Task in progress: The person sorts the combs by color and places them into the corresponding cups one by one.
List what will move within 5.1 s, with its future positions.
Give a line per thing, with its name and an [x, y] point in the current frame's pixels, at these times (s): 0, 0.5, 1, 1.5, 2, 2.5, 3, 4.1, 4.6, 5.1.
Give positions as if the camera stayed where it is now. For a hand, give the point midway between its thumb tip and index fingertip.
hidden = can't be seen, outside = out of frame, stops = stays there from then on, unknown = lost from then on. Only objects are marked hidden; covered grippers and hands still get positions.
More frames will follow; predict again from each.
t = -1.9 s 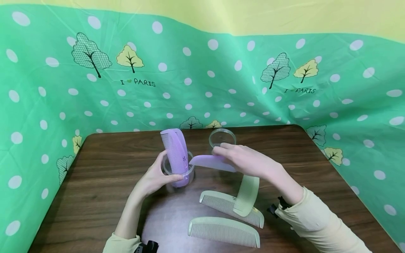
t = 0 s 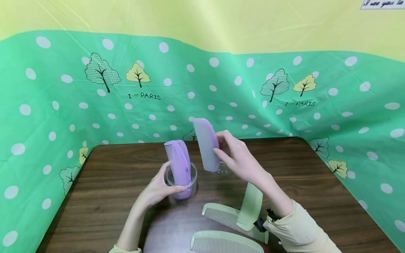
purple comb: [207, 144] [204, 141] [198, 144] [192, 149] [190, 154] [189, 158] [184, 167] stops
right hand: [219, 146] [217, 142] [211, 146] [205, 151] [202, 154] [201, 157] [198, 164] [198, 162] [204, 163] [210, 167]

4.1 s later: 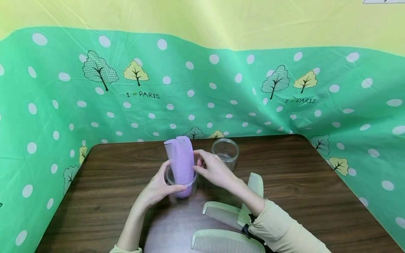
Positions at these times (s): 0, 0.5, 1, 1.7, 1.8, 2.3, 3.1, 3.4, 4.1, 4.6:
right hand: [198, 161] [203, 161] [209, 166] [214, 179] [213, 181] [215, 194] [217, 221] [218, 228] [222, 241] [223, 242]

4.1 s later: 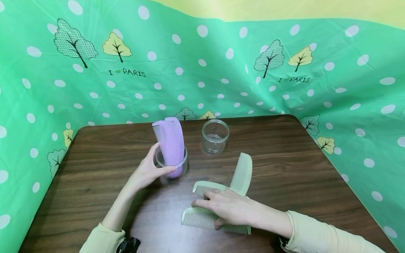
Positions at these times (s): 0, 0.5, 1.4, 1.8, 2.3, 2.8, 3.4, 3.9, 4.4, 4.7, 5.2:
pale green comb: [216, 220] [217, 221] [217, 220] [216, 216] [215, 208] [218, 199] [229, 181] [236, 169] [244, 153] [247, 145] [250, 132]
left hand: [174, 154] [174, 154] [174, 154] [174, 154] [175, 153] [172, 149] [169, 128] [190, 116] [209, 111] [214, 115] [222, 121]
right hand: [211, 220] [212, 221] [211, 220] [210, 213] [209, 203] [212, 194] [225, 172] [236, 158] [249, 140] [255, 133] [261, 121]

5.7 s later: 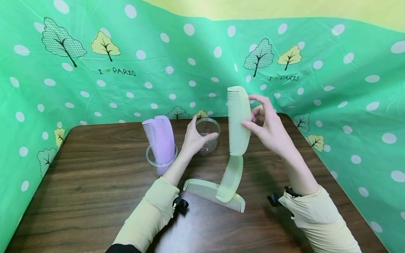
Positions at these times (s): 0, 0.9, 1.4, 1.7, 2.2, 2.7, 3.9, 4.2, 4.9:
pale green comb: [239, 120] [236, 109] [227, 109] [222, 112] [215, 121] [211, 127] [209, 141] stops
clear plastic cup: [207, 136] [208, 139] [208, 147] [207, 149] stops
left hand: [213, 123] [215, 131] [215, 138] [215, 141] stops
right hand: [253, 109] [251, 98] [243, 99] [236, 102] [227, 111] [223, 117] [225, 127] [232, 127] [237, 145]

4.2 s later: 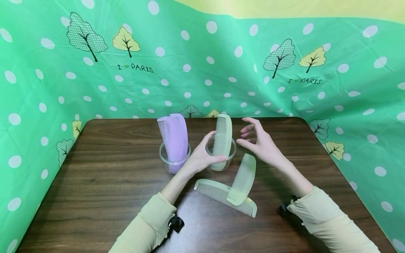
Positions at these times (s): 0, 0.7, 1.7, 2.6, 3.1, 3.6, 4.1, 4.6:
right hand: [247, 129] [252, 148] [251, 183] [251, 185] [253, 183] [252, 180] stops

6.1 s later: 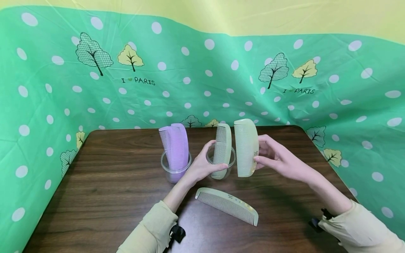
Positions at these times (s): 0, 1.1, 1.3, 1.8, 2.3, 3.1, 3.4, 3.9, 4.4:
pale green comb: [246, 148] [240, 127] [238, 127] [233, 130] [229, 132] [226, 138] [224, 142] [224, 145] [224, 149]
right hand: [259, 153] [250, 132] [247, 131] [244, 132] [241, 134] [238, 139] [237, 142] [238, 146] [240, 145]

